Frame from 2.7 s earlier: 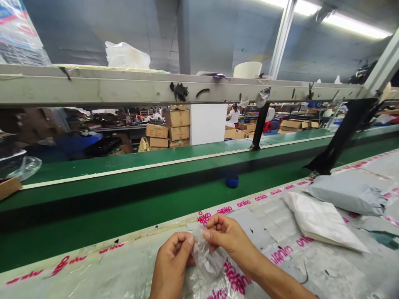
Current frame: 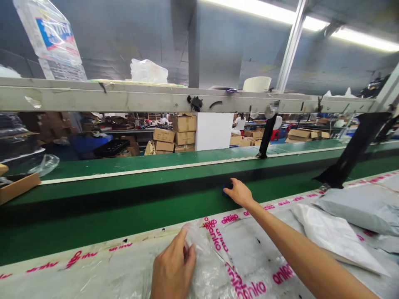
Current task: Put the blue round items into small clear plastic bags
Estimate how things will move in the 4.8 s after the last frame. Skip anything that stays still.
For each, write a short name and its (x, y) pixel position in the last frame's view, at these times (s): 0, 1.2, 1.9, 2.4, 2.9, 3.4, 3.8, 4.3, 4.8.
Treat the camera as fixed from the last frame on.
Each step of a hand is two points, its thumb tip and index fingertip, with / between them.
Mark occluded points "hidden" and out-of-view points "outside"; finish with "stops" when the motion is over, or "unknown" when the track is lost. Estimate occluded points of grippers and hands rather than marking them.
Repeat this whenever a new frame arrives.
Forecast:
blue round item with black top: (227, 192) (205, 241) (213, 240) (212, 235) (205, 251) (201, 253) (204, 255) (206, 262) (212, 274)
small clear plastic bag: (196, 238) hidden hidden (202, 238) (194, 254) (197, 263) (201, 263) (204, 265) (209, 277)
left hand: (190, 245)/(188, 229) (192, 259)/(192, 229) (200, 252)/(202, 233) (186, 252)/(182, 230) (215, 261)/(205, 240) (199, 240)/(203, 242) (206, 248)/(205, 245) (207, 258)/(209, 247) (216, 268)/(214, 261)
right hand: (226, 188)/(230, 179) (209, 253)/(211, 227) (216, 254)/(214, 236) (214, 250)/(215, 231) (203, 275)/(207, 251) (211, 256)/(205, 248) (219, 254)/(214, 255) (221, 256)/(218, 263) (223, 260)/(222, 266)

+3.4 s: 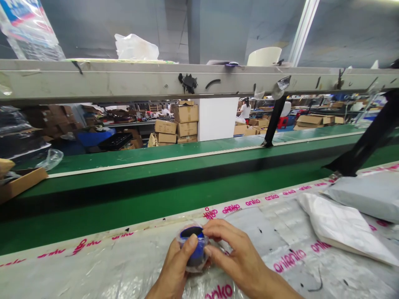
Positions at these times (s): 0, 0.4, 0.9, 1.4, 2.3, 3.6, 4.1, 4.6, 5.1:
blue round item with black top: (194, 248) (197, 249) (200, 257) (204, 270) (200, 253) (204, 249) (203, 255) (212, 262) (217, 250)
small clear plastic bag: (194, 253) (198, 254) (200, 255) (204, 268) (202, 249) (204, 242) (206, 246) (215, 250) (217, 249)
left hand: (195, 231)/(201, 232) (202, 239)/(204, 235) (203, 249)/(207, 237) (212, 260)/(212, 250) (194, 227)/(200, 227) (219, 266)/(199, 221) (220, 267)/(211, 245) (225, 269)/(209, 228) (232, 277)/(215, 233)
right hand: (208, 246)/(202, 239) (216, 245)/(211, 246) (218, 247)/(215, 254) (220, 251)/(217, 258) (221, 245)/(218, 253) (214, 234)/(215, 243) (218, 231)/(220, 234) (209, 246)/(212, 255) (218, 217)/(222, 227)

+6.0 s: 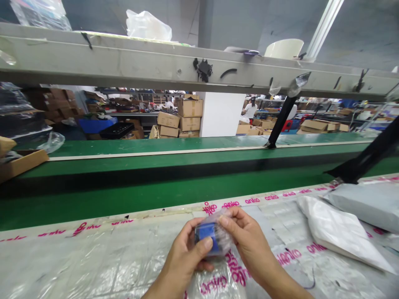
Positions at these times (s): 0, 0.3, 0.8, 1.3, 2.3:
blue round item with black top: (208, 238) (205, 236) (201, 232) (207, 241) (204, 241)
small clear plastic bag: (214, 235) (216, 230) (206, 230) (209, 238) (203, 234)
left hand: (211, 234)/(204, 221) (204, 230)/(203, 220) (197, 224)/(199, 216) (208, 233)/(203, 217) (210, 235)/(200, 219)
right hand: (222, 217)/(225, 220) (231, 210)/(231, 202) (216, 236)/(211, 226) (221, 230)/(217, 234) (213, 235)/(211, 239)

